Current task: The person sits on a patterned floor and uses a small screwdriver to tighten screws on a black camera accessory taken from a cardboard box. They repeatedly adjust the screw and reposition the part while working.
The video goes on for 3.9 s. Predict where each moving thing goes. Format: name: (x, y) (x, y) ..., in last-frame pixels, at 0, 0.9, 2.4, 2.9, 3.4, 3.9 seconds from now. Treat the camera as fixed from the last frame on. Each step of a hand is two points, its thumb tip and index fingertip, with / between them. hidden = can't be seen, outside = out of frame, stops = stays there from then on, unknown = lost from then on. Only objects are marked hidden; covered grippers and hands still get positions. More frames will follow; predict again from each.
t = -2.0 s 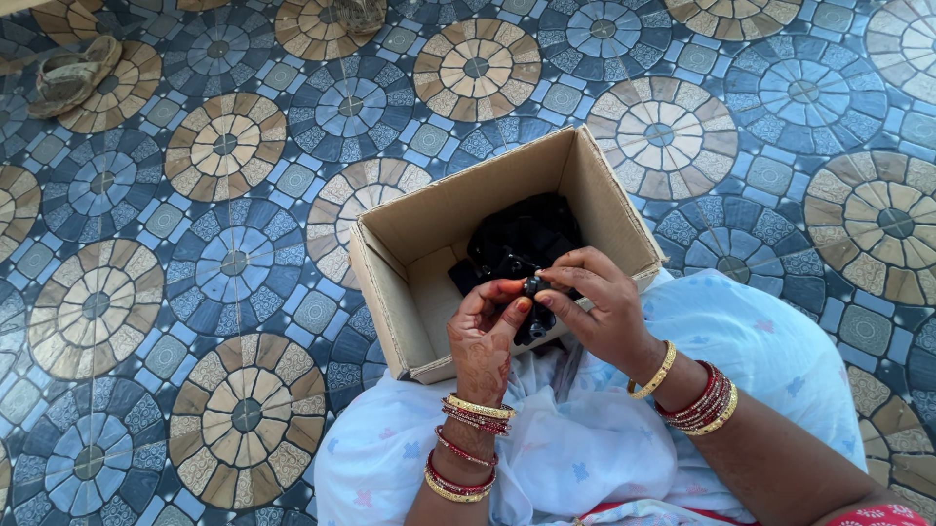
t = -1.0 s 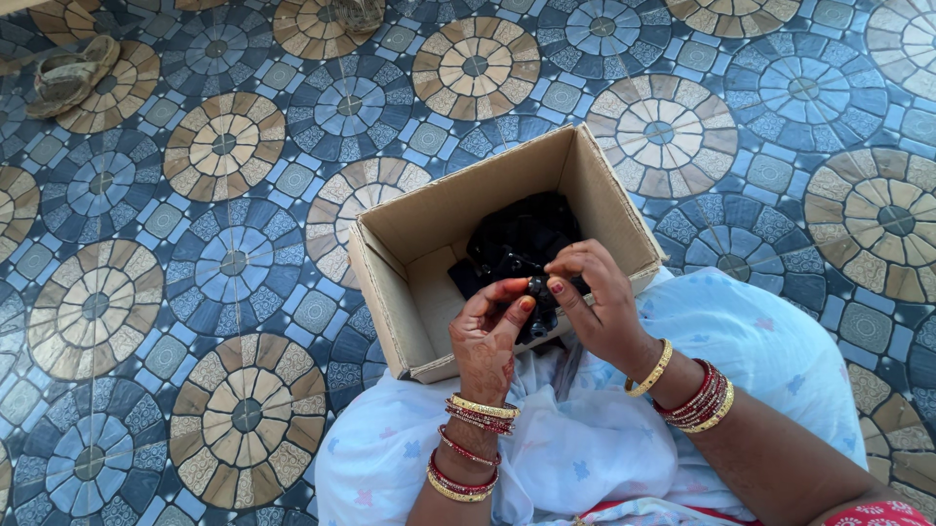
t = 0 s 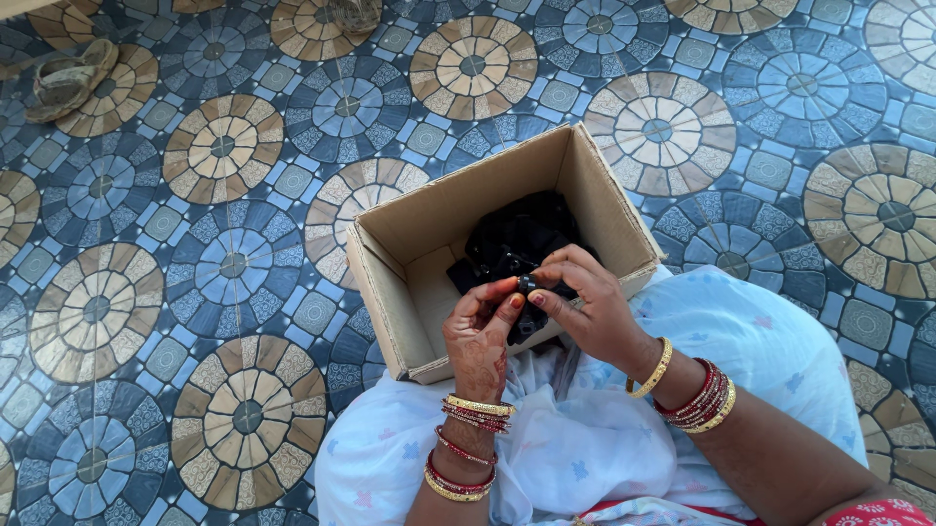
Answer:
right hand: (534, 298)/(537, 278) (544, 280)/(541, 276) (534, 302)/(542, 275) (535, 300)/(541, 274) stops

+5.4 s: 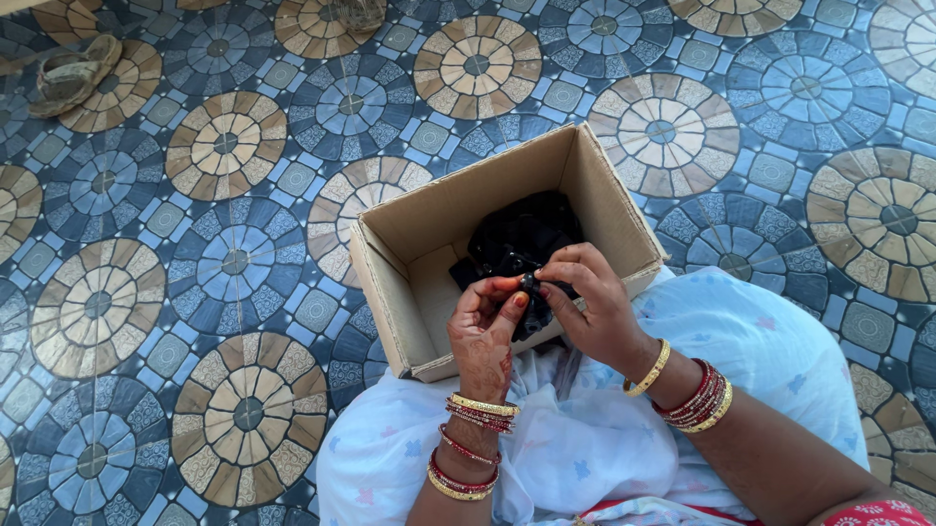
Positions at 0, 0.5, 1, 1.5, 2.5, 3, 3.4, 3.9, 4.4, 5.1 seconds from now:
black camera mount with strap: (532, 302) (532, 302) (535, 304) (543, 305) (531, 302) (536, 302) (535, 302) (514, 302) (528, 287) (501, 273)
left hand: (521, 295)/(514, 282) (519, 295)/(512, 282) (526, 295)/(519, 286) (532, 300)/(527, 282) (519, 294)/(514, 278) (527, 298)/(520, 280) (524, 298)/(517, 278) (489, 291)/(488, 267) (497, 285)/(501, 267) (543, 305)/(539, 281)
right hand: (542, 290)/(545, 272) (537, 299)/(541, 277) (542, 286)/(549, 275) (552, 269)/(549, 275) (538, 295)/(543, 267) (545, 282)/(546, 275) (541, 293)/(545, 274) (530, 318)/(536, 281) (543, 305)/(559, 291) (548, 296)/(542, 285)

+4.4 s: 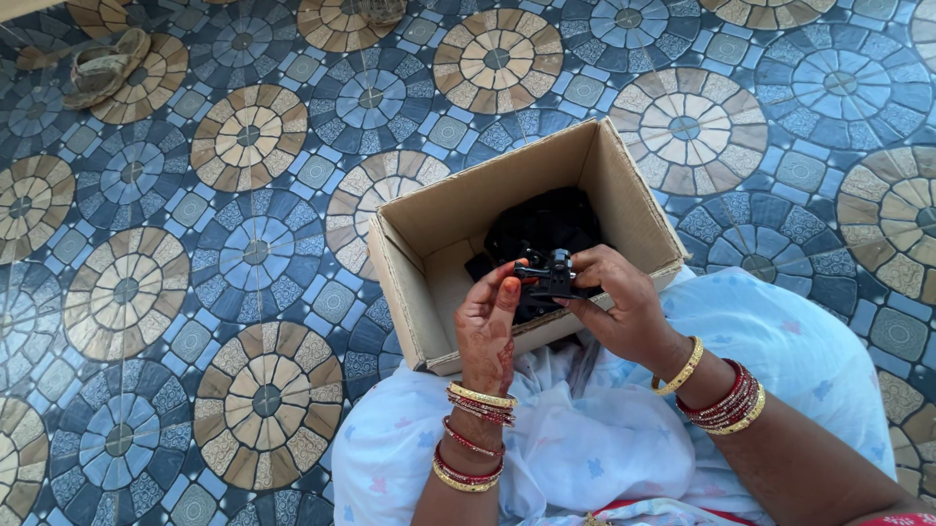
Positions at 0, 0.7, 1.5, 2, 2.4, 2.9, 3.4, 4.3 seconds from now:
black camera mount with strap: (546, 283) (519, 269) (545, 298) (565, 303) (559, 317) (541, 296) stops
small black-handled screwdriver: hidden hidden (587, 277) (580, 277) (574, 277) (567, 276) stops
left hand: (515, 280)/(519, 263) (561, 301)/(558, 277) (552, 291)/(540, 267) (570, 303)/(556, 279) (556, 303)/(555, 286) (539, 292)/(528, 268) stops
right hand: (561, 302)/(578, 287) (566, 292)/(559, 281) (575, 281)/(577, 271) (592, 261)/(592, 284) (572, 289)/(595, 284) (574, 290)/(573, 274) (589, 266)/(580, 254) (578, 272)/(567, 264)

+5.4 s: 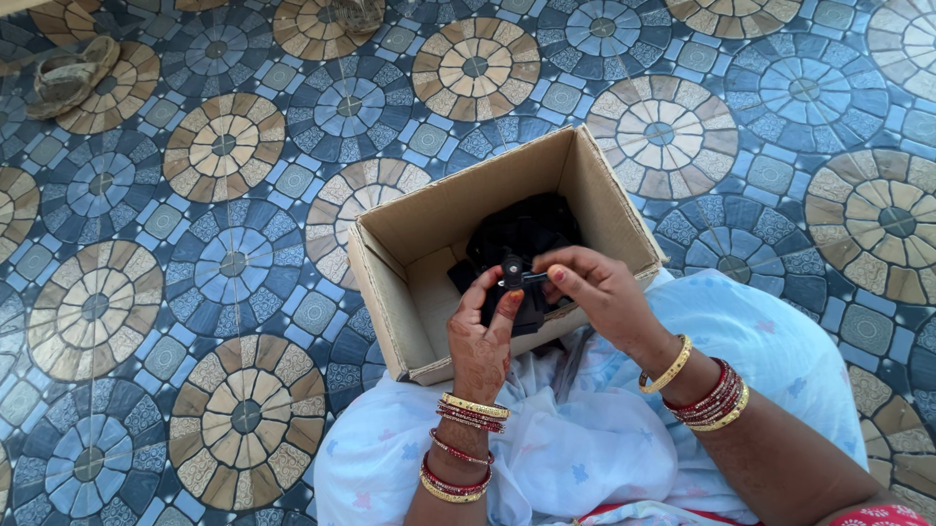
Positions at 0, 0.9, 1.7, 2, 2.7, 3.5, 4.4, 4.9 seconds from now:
black camera mount with strap: (519, 297) (485, 289) (489, 290) (498, 290) (581, 255) (540, 258) (540, 291) (568, 293)
left hand: (516, 292)/(505, 272) (487, 283)/(472, 265) (471, 273)/(464, 256) (486, 278)/(486, 263) (600, 328)/(568, 297) (686, 380)/(664, 340) (545, 304)/(534, 280) (577, 318)/(546, 286)
right hand: (554, 273)/(540, 268) (496, 403)/(482, 381) (478, 469)/(470, 420) (534, 320)/(534, 312) (568, 240)/(571, 232) (526, 264)/(539, 245) (573, 271)/(568, 271) (555, 278)/(570, 262)

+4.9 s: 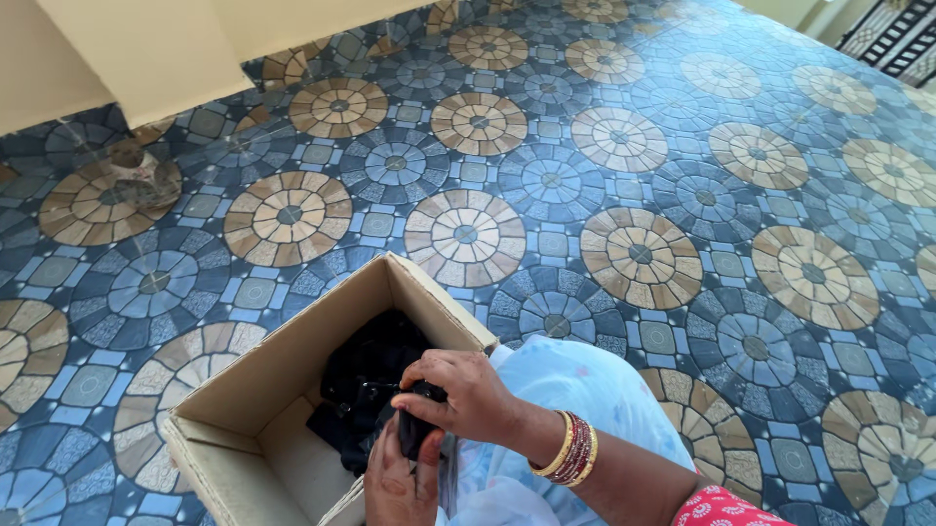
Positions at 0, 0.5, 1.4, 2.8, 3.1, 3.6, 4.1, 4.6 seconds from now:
black camera mount with strap: (418, 413) (437, 365) (445, 404) (452, 304) (442, 335) (457, 445) (411, 465) (450, 417)
open cardboard box: (333, 402) (333, 402) (333, 402) (334, 397) (355, 384) (340, 431) (286, 482) (330, 430)
left hand: (437, 432)/(402, 408) (405, 424)/(382, 412) (461, 439)/(444, 410) (415, 461)/(401, 430) (423, 451)/(411, 436) (365, 520)/(362, 497) outside/(321, 519) (367, 464)/(374, 457)
right hand: (396, 408)/(407, 386) (467, 300)/(472, 319) (466, 335)/(449, 355) (519, 304)/(498, 296) (505, 306)/(481, 304) (468, 439)/(458, 420) (414, 504)/(406, 484) (490, 405)/(476, 376)

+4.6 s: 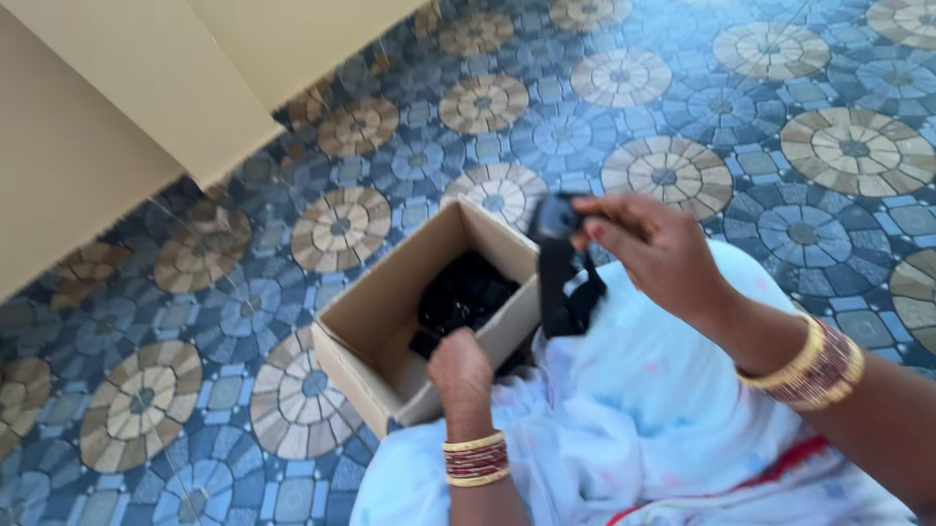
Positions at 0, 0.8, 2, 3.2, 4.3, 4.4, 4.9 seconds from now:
black camera mount with strap: (560, 248) (584, 262) (555, 255) (584, 237) (591, 245) (585, 245) (580, 251)
small black-handled screwdriver: hidden hidden (584, 225) (616, 203) (609, 231) (604, 227) (598, 226)
open cardboard box: (436, 314) (507, 278) (533, 231) stops
left hand: (470, 344)/(474, 342) (536, 330)/(548, 316) (551, 238)/(540, 211) (574, 216)/(566, 192) (586, 223)/(579, 199) (577, 221)/(571, 198) (567, 225)/(569, 205)
right hand: (598, 232)/(583, 211) (592, 239)/(594, 232) (597, 210)/(590, 209) (614, 207)/(622, 196) (609, 222)/(619, 225) (602, 225)/(615, 222) (598, 227)/(616, 219)

